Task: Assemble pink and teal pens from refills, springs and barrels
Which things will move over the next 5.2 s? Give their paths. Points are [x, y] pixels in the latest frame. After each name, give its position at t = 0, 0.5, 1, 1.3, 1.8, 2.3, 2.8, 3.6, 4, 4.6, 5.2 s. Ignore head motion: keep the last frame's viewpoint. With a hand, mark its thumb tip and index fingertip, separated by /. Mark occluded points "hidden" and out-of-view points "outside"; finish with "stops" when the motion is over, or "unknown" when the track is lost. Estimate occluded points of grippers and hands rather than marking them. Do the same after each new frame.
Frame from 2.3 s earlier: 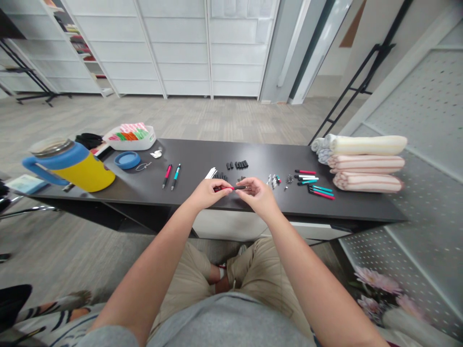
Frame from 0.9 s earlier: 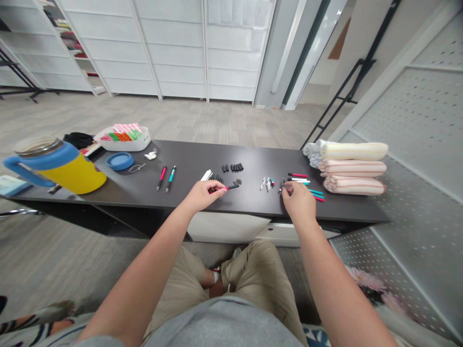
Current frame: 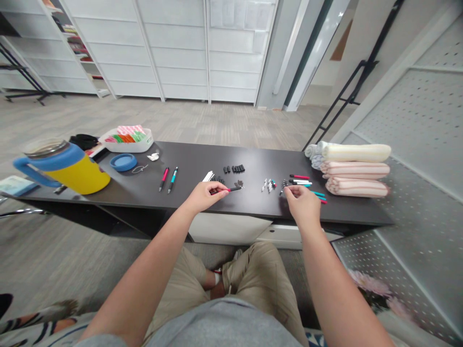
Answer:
pink pen barrel: [223, 190] [222, 189] [221, 190] [220, 188] [220, 191] [220, 191] [224, 189] [225, 185] [226, 180] [203, 181] [192, 186]
black pen grip section: [235, 188] [235, 188] [235, 190] [234, 190] [235, 192] [235, 193] [236, 191] [237, 189] [238, 187] [218, 190] [208, 196]
silver pen tip: [284, 190] [244, 188] [242, 190] [241, 190] hidden hidden hidden hidden hidden [224, 193] [214, 200]
left hand: [227, 193]/[227, 193] [228, 192]/[228, 191] [228, 193]/[228, 191] [227, 193]/[219, 187] [227, 193]/[219, 191] [228, 194]/[220, 192] [224, 189]/[219, 187] [220, 185]/[218, 181] [220, 172]/[222, 171] [191, 167]/[196, 179] [183, 174]/[187, 180]
right hand: [284, 189]/[285, 191] [246, 189]/[246, 189] [242, 192]/[241, 190] [241, 192]/[240, 191] [242, 192]/[240, 199] [241, 191]/[242, 200] [242, 190]/[244, 202] [244, 188]/[245, 201] [243, 188]/[245, 201] [243, 188]/[239, 197] [241, 189]/[239, 200]

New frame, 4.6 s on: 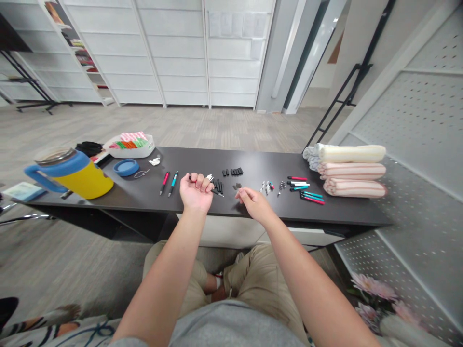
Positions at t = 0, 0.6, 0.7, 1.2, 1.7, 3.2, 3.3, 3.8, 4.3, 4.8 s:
pink pen barrel: [202, 184] [191, 189] [192, 191] [203, 186] [207, 186] [221, 184] [220, 184] [221, 183] [226, 186] [227, 188]
black pen grip section: [216, 193] [206, 199] [207, 201] [213, 199] [216, 197] [230, 192] [230, 193] [231, 191] [235, 192] [238, 193]
silver pen tip: [221, 196] [212, 203] [214, 206] [218, 204] [221, 202] hidden hidden hidden hidden hidden
left hand: [190, 171]/[195, 183] [183, 178]/[186, 183] [185, 179]/[188, 185] [196, 174]/[200, 181] [204, 178]/[206, 177] [216, 178]/[219, 174] [215, 178]/[218, 175] [216, 178]/[217, 175] [221, 179]/[217, 182] [223, 184]/[221, 185]
right hand: [240, 190]/[237, 199] [239, 192]/[237, 202] [239, 192]/[237, 203] [238, 192]/[238, 203] [234, 196]/[237, 205] stops

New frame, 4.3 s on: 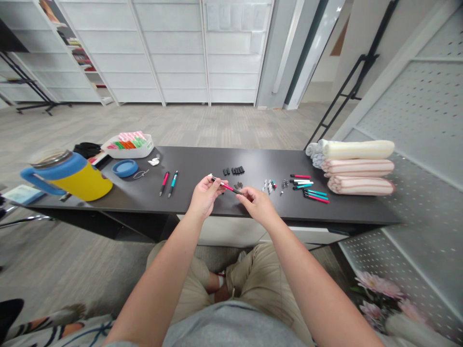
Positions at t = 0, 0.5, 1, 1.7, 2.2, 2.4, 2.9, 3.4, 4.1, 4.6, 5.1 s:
pink pen barrel: [226, 186] [228, 188] [228, 198] [226, 199] [226, 199] [226, 199] [226, 198] [219, 196] [217, 193] [217, 193] [215, 187]
black pen grip section: [237, 192] [239, 193] [238, 198] [235, 198] [236, 198] [236, 198] [236, 197] [246, 190] [251, 187] [247, 193] [251, 189]
silver pen tip: hidden hidden hidden [242, 198] [244, 198] [244, 197] [244, 196] [256, 189] [261, 187] hidden hidden
left hand: [221, 180]/[217, 182] [223, 184]/[221, 185] [233, 203]/[232, 201] [230, 202]/[231, 200] [230, 201]/[231, 201] [230, 202]/[231, 201] [230, 201]/[232, 201] [226, 196]/[229, 197] [225, 193]/[227, 195] [225, 192]/[226, 195] [219, 187]/[223, 184]
right hand: [237, 196]/[239, 198] [237, 197]/[240, 196] [235, 199]/[233, 202] [235, 200]/[234, 196] [235, 199]/[234, 197] [237, 199]/[235, 201] [237, 199]/[236, 197] [247, 189]/[246, 189] [252, 187]/[253, 185] [242, 193]/[240, 192] [248, 189]/[247, 185]

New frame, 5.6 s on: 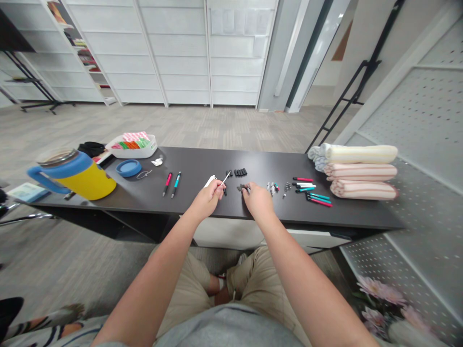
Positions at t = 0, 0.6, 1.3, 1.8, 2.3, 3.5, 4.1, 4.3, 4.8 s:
pink pen barrel: [218, 188] [220, 193] [221, 198] [220, 198] [221, 200] [220, 195] stops
black pen grip section: [254, 191] [253, 192] hidden hidden hidden hidden [248, 188] [247, 188] [243, 192]
left hand: [222, 188]/[224, 189] [227, 191]/[228, 195] [230, 196]/[231, 199] stops
right hand: [244, 190]/[246, 189] [242, 190]/[244, 192] [248, 189]/[247, 190] [247, 190]/[246, 192] [241, 195]/[241, 196] [254, 184]/[250, 189] [252, 185]/[247, 187] [252, 186]/[247, 188] [247, 189]/[243, 191]

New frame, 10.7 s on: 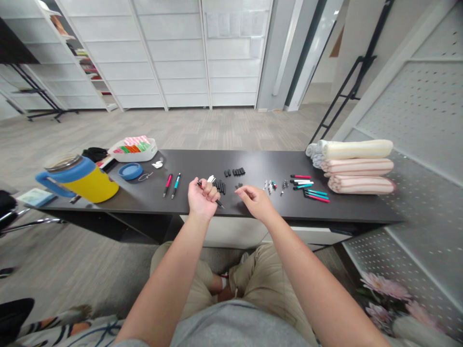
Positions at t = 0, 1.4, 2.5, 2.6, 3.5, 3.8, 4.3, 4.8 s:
pink pen barrel: [206, 190] [187, 178] [180, 183] stops
black pen grip section: [218, 202] hidden [180, 192] stops
silver pen tip: [223, 206] hidden [180, 197] stops
pink pen barrel: [318, 200] [318, 200] [318, 200] [318, 200] [313, 204] [275, 209] [236, 193] [216, 191]
left hand: [198, 176]/[203, 189] [191, 179]/[189, 179] [226, 190]/[225, 191] [236, 198]/[235, 199] [238, 202]/[237, 205] [245, 212]/[241, 203] [235, 197]/[238, 197] [218, 188]/[214, 193]
right hand: [238, 192]/[236, 195] [238, 192]/[236, 199] [247, 189]/[242, 194] [257, 191]/[252, 193] [317, 206]/[317, 206] [276, 211]/[276, 213] [238, 192]/[238, 194] [242, 189]/[239, 197]

